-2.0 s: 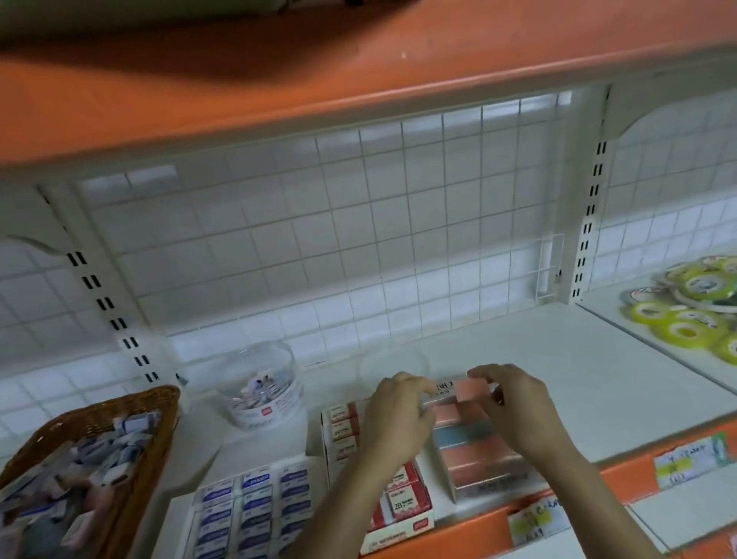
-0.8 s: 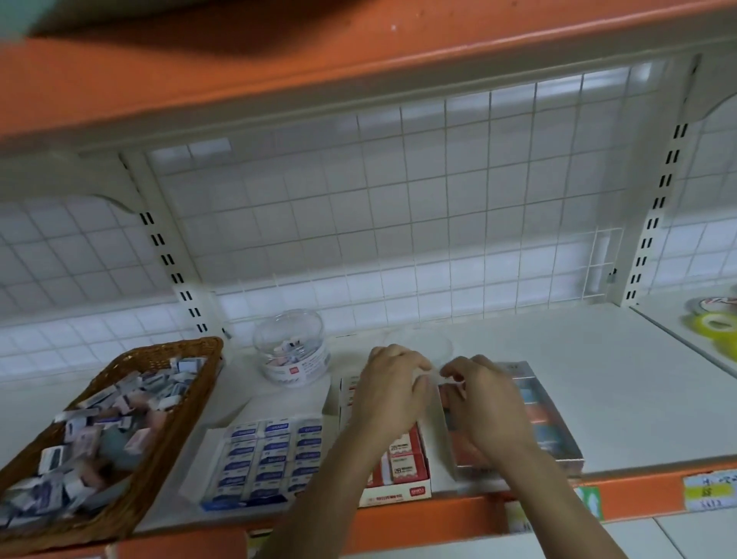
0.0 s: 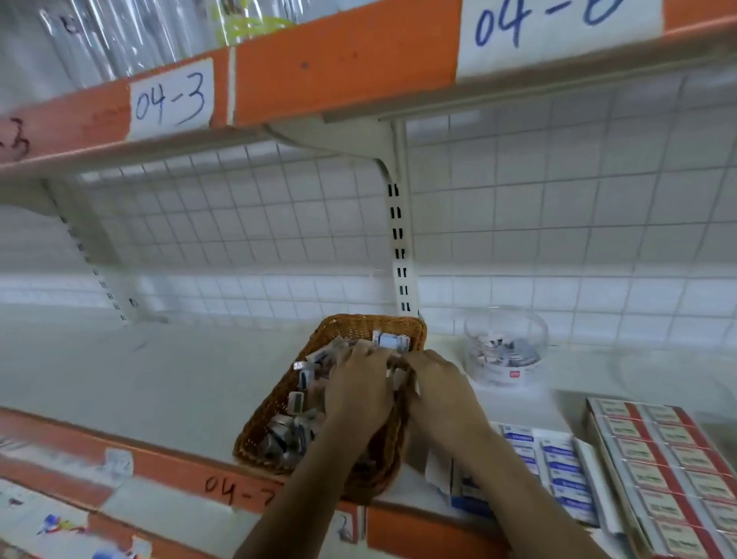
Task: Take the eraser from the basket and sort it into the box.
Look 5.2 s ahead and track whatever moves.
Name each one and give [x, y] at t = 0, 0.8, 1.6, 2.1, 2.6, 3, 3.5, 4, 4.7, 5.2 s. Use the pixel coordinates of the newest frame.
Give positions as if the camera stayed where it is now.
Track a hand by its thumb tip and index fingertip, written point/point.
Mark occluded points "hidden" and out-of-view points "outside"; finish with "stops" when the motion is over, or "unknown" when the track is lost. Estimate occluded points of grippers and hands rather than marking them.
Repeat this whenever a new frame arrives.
blue and white sleeved eraser: hidden hidden [366, 367] [393, 346] [483, 339] [545, 388] [561, 440] [556, 441] hidden hidden
small white eraser: hidden hidden [379, 367] [411, 336] [527, 334] hidden hidden hidden hidden hidden
left hand: [390, 366]/[391, 348] [374, 382]/[359, 368] [362, 366]/[368, 353] [389, 348]/[395, 327] [473, 342]/[479, 330] [522, 388]/[531, 371] [521, 441]/[529, 416] [521, 444]/[529, 416] [523, 423]/[521, 393] [363, 376]/[361, 348]
right hand: [408, 379]/[395, 352] [385, 363]/[362, 357] [388, 367]/[374, 360] [414, 341]/[410, 324] [527, 338]/[519, 312] [540, 394]/[528, 375] [558, 432]/[546, 414] [562, 427]/[543, 423] [548, 421]/[533, 411] [374, 395]/[365, 377]

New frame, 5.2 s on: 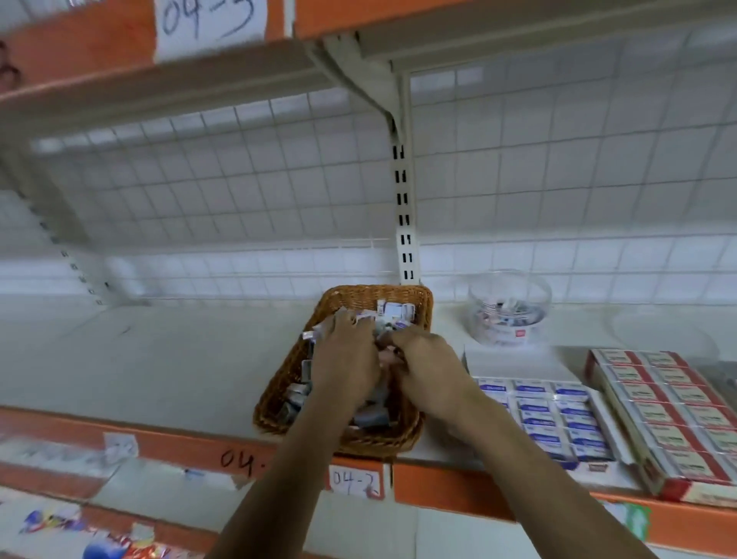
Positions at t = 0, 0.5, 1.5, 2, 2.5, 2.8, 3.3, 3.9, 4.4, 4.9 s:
blue and white sleeved eraser: hidden hidden [450, 307] [525, 343] [491, 389] [488, 392] [489, 392] hidden hidden hidden
left hand: [376, 343]/[371, 316] [326, 334]/[332, 316] [447, 309]/[452, 291] [528, 325]/[520, 318] [483, 331]/[488, 330] [455, 323]/[462, 320] [392, 304]/[401, 301] [363, 341]/[359, 326] [366, 329]/[369, 325] [379, 334]/[379, 329]
right hand: [393, 359]/[380, 342] [380, 352]/[367, 339] [514, 298]/[517, 281] [532, 346]/[512, 315] [499, 388]/[480, 371] [488, 393]/[478, 376] [476, 391]/[467, 386] [407, 330]/[402, 321] [405, 316]/[399, 320] [398, 329]/[387, 324]

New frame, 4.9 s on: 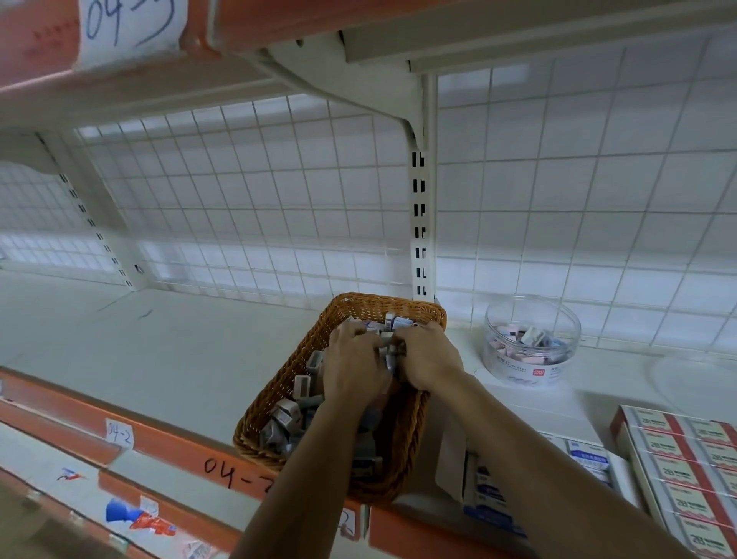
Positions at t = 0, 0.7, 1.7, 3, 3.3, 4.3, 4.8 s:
blue and white sleeved eraser: hidden [394, 332] [554, 429] hidden hidden hidden hidden
blue and white sleeved eraser: hidden hidden hidden hidden [365, 369] [472, 344] [543, 396]
left hand: [382, 353]/[384, 347] [398, 333]/[395, 323] [515, 352]/[529, 342] [387, 379]/[382, 367] [358, 369]/[369, 354] [484, 349]/[489, 327] [553, 355]/[532, 379]
right hand: [402, 350]/[392, 342] [418, 323]/[407, 303] [551, 422]/[535, 400] [393, 367]/[387, 355] [401, 359]/[400, 357] [534, 322]/[537, 309] [542, 399]/[532, 384]

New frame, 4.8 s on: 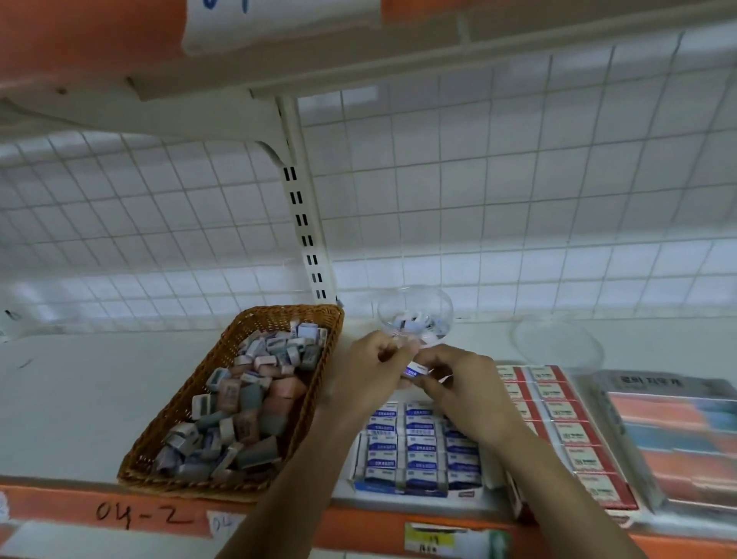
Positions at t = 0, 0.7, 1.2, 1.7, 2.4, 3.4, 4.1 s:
blue and white sleeved eraser: [415, 371] [455, 415] hidden hidden hidden hidden hidden
blue and white sleeved eraser: hidden hidden hidden hidden hidden [329, 319] [385, 407]
left hand: [419, 335]/[405, 359] [424, 432]/[427, 396] [399, 379]/[403, 372] [283, 376]/[286, 376] [286, 353]/[288, 360] [340, 323]/[335, 312] [360, 349]/[358, 374]
right hand: [413, 374]/[405, 363] [456, 415]/[445, 403] [409, 390]/[398, 380] [294, 373]/[286, 365] [299, 339]/[299, 342] [415, 318]/[417, 301] [394, 409]/[383, 396]

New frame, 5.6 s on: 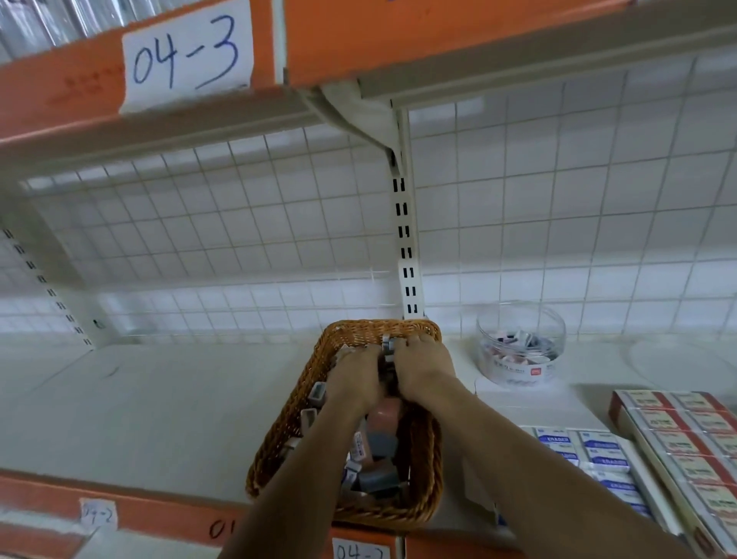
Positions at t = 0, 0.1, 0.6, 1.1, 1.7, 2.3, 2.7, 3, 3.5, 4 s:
light blue eraser: hidden hidden hidden hidden [407, 355] [473, 351] [545, 376] [639, 404] outside outside
small white eraser: hidden hidden hidden hidden [444, 333] [516, 336] hidden hidden hidden hidden
left hand: [396, 379]/[388, 366] [390, 379]/[386, 370] [392, 377]/[386, 352] [384, 376]/[380, 346] [416, 357]/[410, 331] [457, 335]/[464, 343] [520, 378]/[529, 360] [591, 392]/[602, 386] outside outside
right hand: [397, 370]/[397, 339] [396, 371]/[397, 340] [393, 370]/[394, 335] [399, 357]/[398, 336] [453, 338]/[442, 325] [522, 341]/[509, 321] [547, 389]/[537, 349] [619, 414]/[621, 366] outside outside

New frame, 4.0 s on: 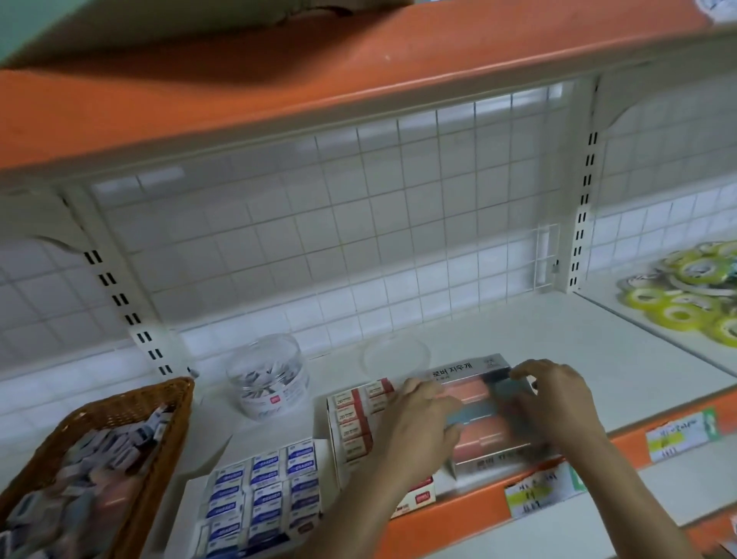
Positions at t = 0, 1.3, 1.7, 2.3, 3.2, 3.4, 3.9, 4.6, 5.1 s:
light blue eraser: [511, 388] [494, 381] hidden hidden hidden hidden hidden hidden hidden
pink eraser with printed label: hidden hidden hidden hidden hidden hidden hidden [128, 415] [194, 377]
small white eraser: hidden hidden hidden hidden hidden hidden [151, 430] [160, 391] hidden
left hand: [462, 415]/[464, 389] [362, 376]/[365, 360] [186, 427]/[196, 413] [116, 440]/[106, 418] [134, 454]/[133, 435] [135, 452]/[130, 445] [145, 481]/[143, 475] [122, 411]/[116, 422] [206, 383]/[184, 369]
right hand: [522, 393]/[515, 381] [375, 385]/[362, 364] [195, 440]/[180, 412] [140, 451]/[136, 408] [146, 426]/[140, 418] [151, 428]/[148, 410] [158, 425]/[149, 409] [168, 388]/[153, 375] [255, 357]/[257, 335]

